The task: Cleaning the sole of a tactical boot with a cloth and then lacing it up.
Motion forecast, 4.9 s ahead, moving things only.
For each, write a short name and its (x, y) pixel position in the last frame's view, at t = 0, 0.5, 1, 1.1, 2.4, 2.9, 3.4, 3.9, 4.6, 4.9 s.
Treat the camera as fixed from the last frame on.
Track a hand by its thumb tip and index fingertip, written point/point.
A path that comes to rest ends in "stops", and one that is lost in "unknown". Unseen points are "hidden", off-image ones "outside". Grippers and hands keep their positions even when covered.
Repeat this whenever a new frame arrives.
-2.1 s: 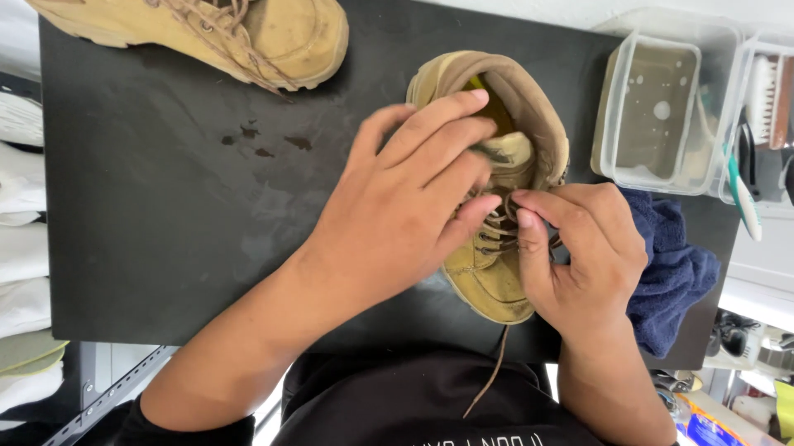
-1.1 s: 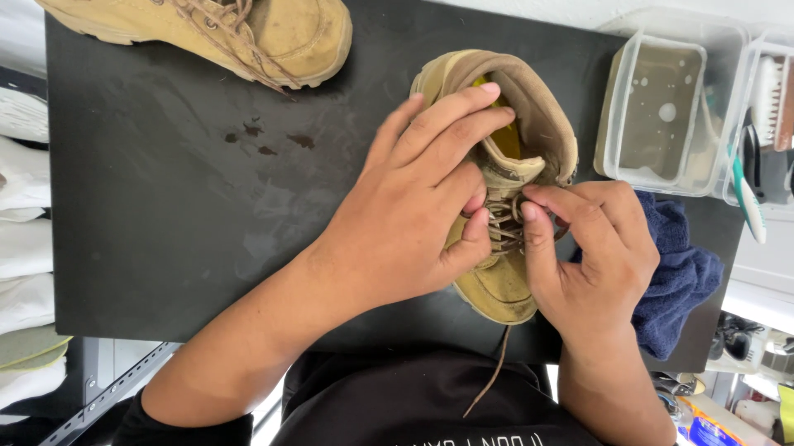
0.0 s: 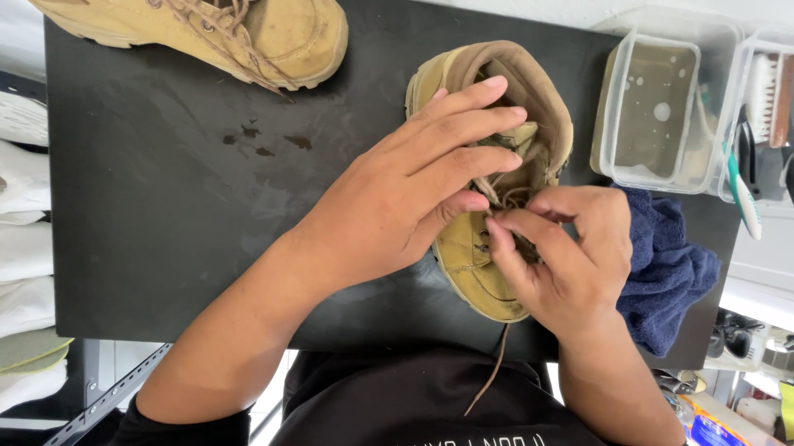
tan tactical boot: (494, 183) (492, 181) (498, 180) (500, 180) (486, 174) (483, 174) (485, 176) (482, 176) stops
brown shoelace: (509, 217) (516, 232) (522, 228) (520, 228) (503, 223) (518, 229) (508, 252) (492, 247) (494, 241) (506, 231)
left hand: (486, 186)/(514, 164) (481, 170)/(500, 169) (527, 171)/(490, 195) (520, 178)/(492, 199) (461, 179)/(449, 202) (457, 181)/(451, 200) (487, 207)/(455, 223) (478, 178)/(476, 197) (446, 168)/(466, 169) (450, 171)/(467, 172)
right hand: (494, 213)/(503, 217) (667, 309)/(644, 304) (521, 204)/(562, 187) (551, 193)/(566, 185) (507, 243)/(534, 206) (599, 269)/(574, 279) (528, 339)/(527, 297) (522, 211)/(511, 218) (507, 228)/(523, 237) (777, 251)/(732, 273)

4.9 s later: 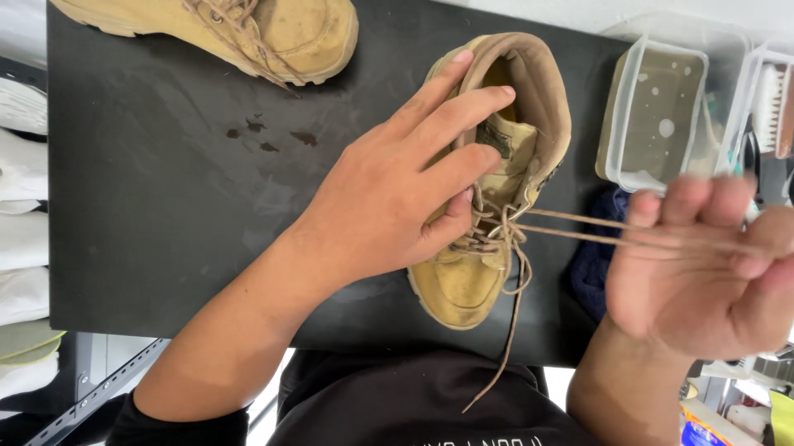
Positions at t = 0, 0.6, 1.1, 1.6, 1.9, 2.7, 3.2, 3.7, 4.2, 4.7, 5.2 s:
tan tactical boot: (486, 180) (486, 178) (493, 178) (504, 176) (506, 176) (508, 177) (509, 177) (492, 179) (500, 178) (487, 176) (498, 181)
brown shoelace: (511, 233) (510, 230) (508, 229) (513, 233) (518, 228) (517, 231) (517, 228) (501, 226) (515, 229) (558, 202) (479, 234)
left hand: (458, 171)/(476, 173) (458, 169)/(476, 171) (463, 167)/(480, 173) (482, 193)/(493, 164) (503, 176)/(495, 173) (494, 181)/(492, 174) (520, 194)/(503, 139) (507, 165)/(488, 146) (506, 167)/(489, 134) (489, 174)/(468, 149) (499, 194)/(486, 138)
right hand: (787, 260)/(741, 281) (745, 247)/(734, 231) (524, 222)/(527, 230) (583, 211)/(608, 223) (522, 196)/(574, 191) (568, 182)/(566, 179) (567, 182)/(573, 164) (497, 201)/(521, 191) (594, 199)/(594, 252) (463, 237)/(489, 209) (485, 227)/(491, 208)

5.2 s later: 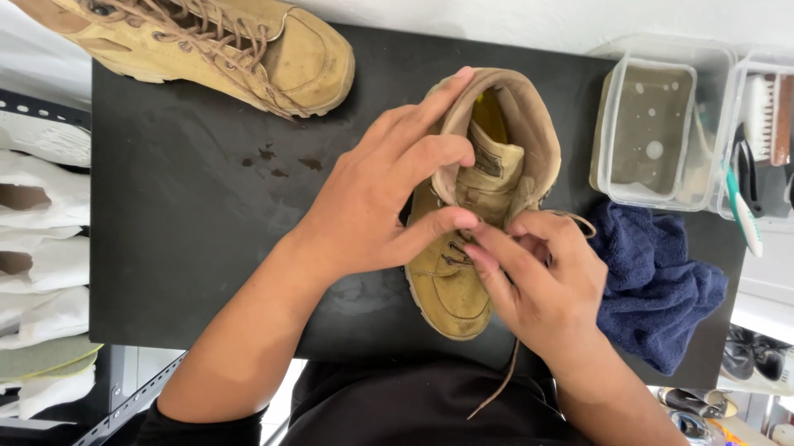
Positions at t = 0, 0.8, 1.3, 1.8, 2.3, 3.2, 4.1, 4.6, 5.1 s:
brown shoelace: (469, 250) (467, 247) (478, 253) (488, 261) (496, 265) (500, 241) (504, 252) (525, 236) (509, 250)
left hand: (477, 214)/(467, 163) (491, 224)/(470, 161) (490, 224)/(468, 157) (495, 224)/(441, 180) (500, 225)/(442, 184) (491, 220)/(438, 174) (496, 215)/(436, 178) (496, 219)/(439, 178) (438, 181)/(428, 184)
right hand: (475, 243)/(480, 226) (474, 243)/(491, 234) (497, 264)/(492, 262) (564, 383)/(538, 356) outside/(639, 381) (481, 253)/(511, 247) (571, 392)/(579, 383) (438, 273)/(457, 273) (551, 223)/(556, 249)

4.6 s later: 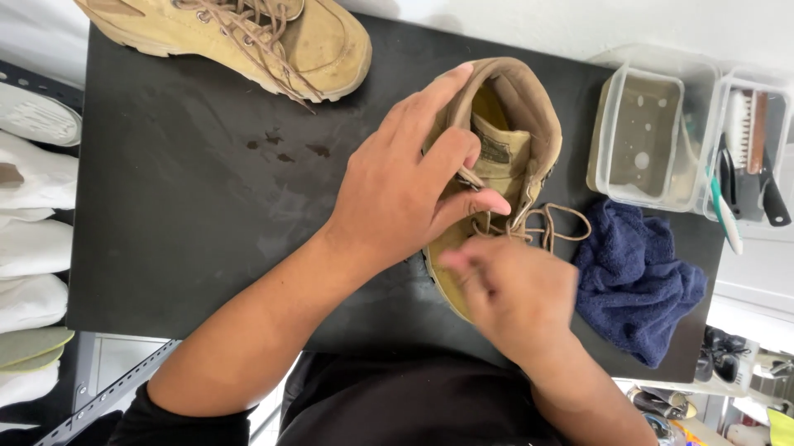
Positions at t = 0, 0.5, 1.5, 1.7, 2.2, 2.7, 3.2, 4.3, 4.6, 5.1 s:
brown shoelace: (527, 228) (514, 239) (498, 241) (497, 241) (500, 238) (444, 214) (433, 213) (486, 230) (493, 238) (501, 243)
left hand: (513, 202)/(456, 162) (456, 165)/(447, 167) (489, 198)/(475, 228) (477, 220)/(442, 251) (486, 263)/(445, 273) (63, 127)/(184, 188) (66, 155)/(142, 145) (500, 161)/(480, 174) stops
right hand: (442, 262)/(459, 264) (557, 213)/(560, 238) (530, 230)/(514, 219) (529, 229)/(514, 220) (530, 228)/(514, 218) (511, 227)/(517, 214) (504, 233)/(491, 226) (475, 250)/(477, 244) (457, 275)/(486, 262) (566, 396)/(577, 389)

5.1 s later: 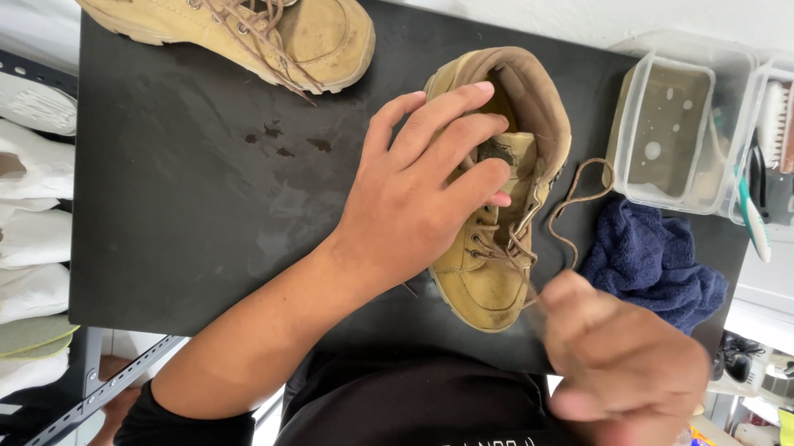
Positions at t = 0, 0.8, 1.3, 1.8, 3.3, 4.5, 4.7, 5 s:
brown shoelace: (511, 250) (513, 248) (535, 249) (546, 246) (535, 246) (536, 254) (532, 254) (529, 258)
left hand: (512, 156)/(489, 179) (511, 161)/(487, 186) (513, 161)/(490, 185) (515, 162)/(492, 185) (515, 184)/(493, 184) (475, 171)/(481, 181) stops
right hand: (576, 421)/(588, 410) (498, 274)/(522, 244) (702, 317)/(666, 301) outside/(789, 357) (537, 331)/(544, 328) (567, 235)/(569, 244) (549, 231)/(541, 226) (575, 283)/(573, 281)

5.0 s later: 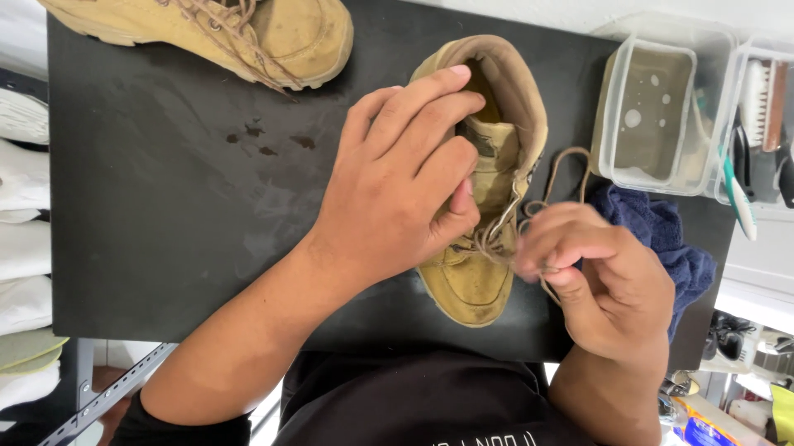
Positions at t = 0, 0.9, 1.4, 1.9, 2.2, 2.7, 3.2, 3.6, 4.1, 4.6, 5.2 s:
brown shoelace: (511, 245) (527, 237) (517, 240) (515, 238) (524, 237) (497, 239) (486, 241) (482, 241) (476, 245) (491, 250) (491, 259)
left hand: (450, 159)/(459, 170) (449, 162)/(457, 172) (448, 163)/(458, 171) (449, 164)/(459, 170) (444, 163)/(455, 170) (488, 173)/(451, 208) (485, 192)/(462, 219) (486, 189)/(447, 222) (492, 193)/(444, 226) (471, 186)/(433, 228) (458, 239)/(442, 251)
right hand: (557, 268)/(556, 266) (724, 247)/(705, 222) (555, 222)/(556, 235) (553, 222)/(577, 236) (632, 225)/(609, 229) (515, 229)/(512, 212) (509, 226)/(494, 217) (480, 238)/(472, 232) (471, 253)/(472, 236) (547, 242)/(543, 268) (495, 326)/(488, 326)

